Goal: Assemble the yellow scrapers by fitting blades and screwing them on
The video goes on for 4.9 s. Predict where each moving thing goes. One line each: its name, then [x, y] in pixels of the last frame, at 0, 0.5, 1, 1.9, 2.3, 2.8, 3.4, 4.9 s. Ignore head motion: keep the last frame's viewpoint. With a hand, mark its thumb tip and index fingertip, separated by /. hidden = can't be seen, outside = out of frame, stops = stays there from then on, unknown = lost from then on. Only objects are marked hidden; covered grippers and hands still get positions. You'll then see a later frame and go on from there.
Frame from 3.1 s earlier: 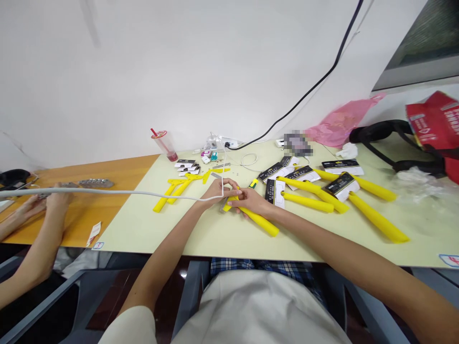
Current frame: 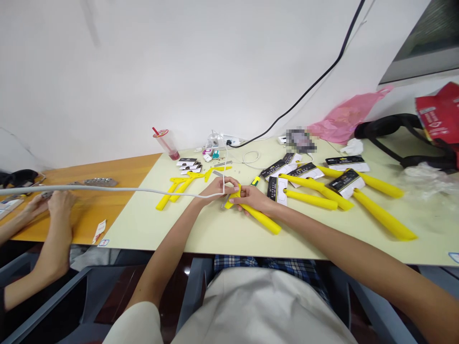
metal scraper blade: [226, 200] [226, 200] [225, 200] [225, 200] [225, 200] [226, 198] [227, 196] [232, 187]
left hand: [240, 192]/[236, 191] [239, 192]/[235, 190] [239, 192]/[238, 185] [240, 192]/[238, 186] [240, 192]/[237, 185] [240, 184]/[233, 187] [241, 181]/[233, 185] [238, 176]/[235, 178]

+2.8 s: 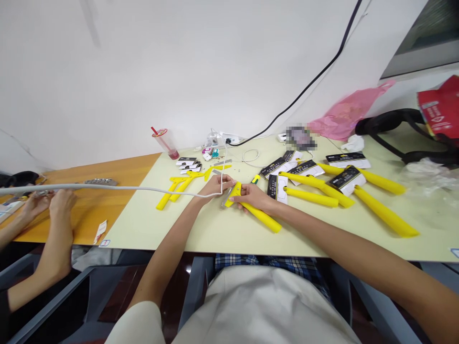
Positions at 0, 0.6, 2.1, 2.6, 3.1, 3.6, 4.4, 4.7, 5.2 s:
yellow scraper handle: [255, 212] [255, 212] [255, 209] [257, 202] [256, 205] [254, 206] [256, 203] stops
metal scraper blade: [226, 197] [227, 195] [232, 185] [237, 177] hidden hidden hidden hidden hidden
left hand: [240, 183]/[233, 185] [241, 180]/[233, 184] [237, 174]/[235, 177] [227, 181]/[230, 168] [234, 179]/[237, 171] [239, 184]/[240, 176] [229, 166]/[234, 169] [245, 181]/[249, 176] [239, 179]/[241, 172]
right hand: [226, 202]/[234, 197] [226, 202]/[234, 198] [228, 197]/[234, 191] [234, 185]/[241, 181] [230, 193]/[235, 190] [230, 193]/[235, 192] [232, 185]/[237, 185] [235, 183]/[241, 184] [234, 182]/[240, 181]

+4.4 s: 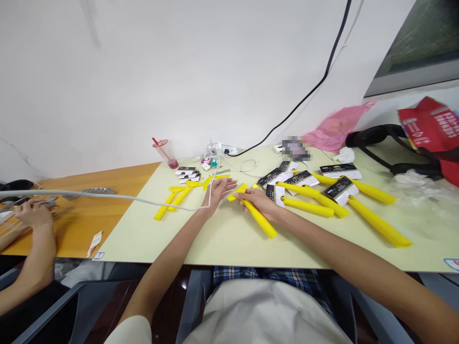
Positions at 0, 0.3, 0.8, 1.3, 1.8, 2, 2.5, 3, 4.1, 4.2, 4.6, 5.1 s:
yellow scraper handle: [255, 213] [254, 211] [255, 210] [254, 212] [256, 214] [259, 211] [273, 188] [268, 189] [250, 185] [249, 189] [246, 193] [241, 192]
left hand: [228, 176]/[232, 179] [244, 191]/[247, 186] [238, 189]/[240, 182] [238, 192]/[242, 188] [242, 198]/[251, 187] [245, 197]/[252, 181] [263, 189]/[268, 162] [260, 185]/[262, 164] [252, 171]/[243, 160] [250, 174]/[243, 165] [249, 179]/[240, 171] [246, 178]/[236, 167]
right hand: [231, 195]/[236, 195] [234, 192]/[240, 193] [233, 192]/[239, 190] [232, 192]/[241, 190] [235, 196]/[243, 190] [241, 193]/[247, 185] [259, 162]/[272, 171] [257, 166]/[265, 169] [246, 173]/[240, 163] [244, 176]/[240, 168] [246, 179]/[240, 175] [246, 180]/[242, 169]

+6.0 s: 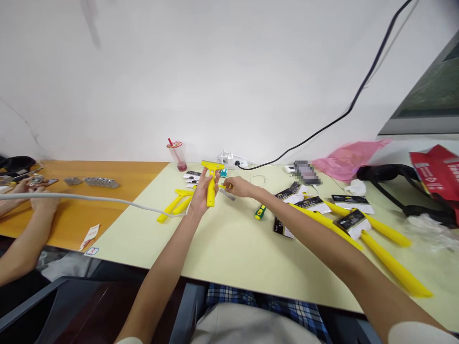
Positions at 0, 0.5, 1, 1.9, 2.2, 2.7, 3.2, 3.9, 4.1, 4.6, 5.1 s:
yellow scraper handle: [212, 187] [208, 186] [212, 190] [238, 212] stops
left hand: [214, 176]/[207, 164] [210, 174]/[202, 161] [217, 179]/[211, 164] [248, 203]/[247, 188] [249, 204]/[247, 189] [249, 204]/[248, 188] [249, 204]/[248, 188] [246, 202]/[246, 188] stops
right hand: [227, 190]/[225, 189] [214, 190]/[214, 190] [225, 187]/[224, 189] [251, 186]/[249, 187] [248, 188]/[246, 190] [250, 188]/[249, 188] [250, 190]/[250, 188] [250, 185]/[248, 187] [251, 186]/[248, 186] [248, 187]/[247, 186] [244, 185]/[247, 186]

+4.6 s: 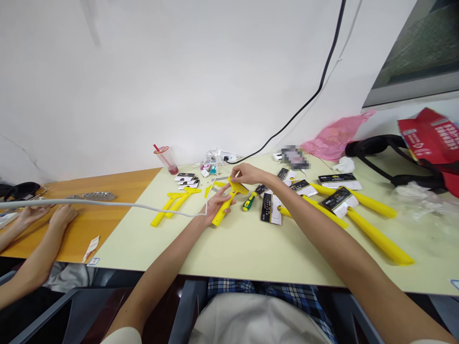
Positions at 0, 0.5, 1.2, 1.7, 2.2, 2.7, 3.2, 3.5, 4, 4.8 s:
right hand: [234, 181]/[233, 181] [229, 179]/[232, 180] [227, 184]/[232, 180] [228, 182]/[232, 184] [227, 182]/[231, 184] [228, 182]/[231, 184] [229, 185]/[228, 183] [225, 179]/[229, 182] [224, 177]/[228, 182] [223, 181]/[230, 182]

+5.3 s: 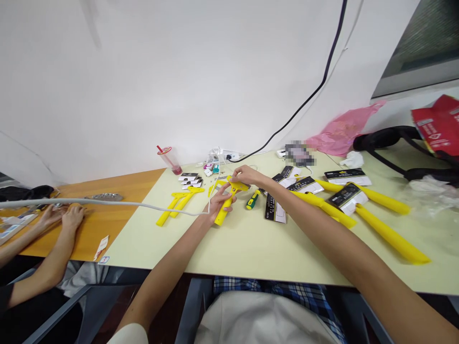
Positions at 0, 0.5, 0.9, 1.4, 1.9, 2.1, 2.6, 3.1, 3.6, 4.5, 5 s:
yellow scraper handle: [227, 205] [225, 203] [225, 203] [224, 202] [223, 202] [223, 202] [219, 197] [220, 200] [222, 201] [241, 202] [266, 199]
left hand: [232, 195]/[231, 180] [230, 193]/[229, 178] [229, 192]/[228, 179] [229, 191]/[227, 179] [229, 191]/[227, 179] [229, 191]/[226, 177] [222, 184]/[217, 174] [222, 186]/[217, 175] [224, 187]/[216, 175] [245, 191]/[246, 177] [257, 186]/[261, 177]
right hand: [229, 180]/[233, 181] [229, 176]/[232, 182] [230, 175]/[231, 178] [228, 181]/[230, 181] [233, 187]/[233, 186] [232, 186]/[231, 184] [227, 177]/[223, 172] [219, 189]/[217, 178] [217, 189]/[217, 175] [236, 183]/[243, 173] [258, 182]/[260, 176]

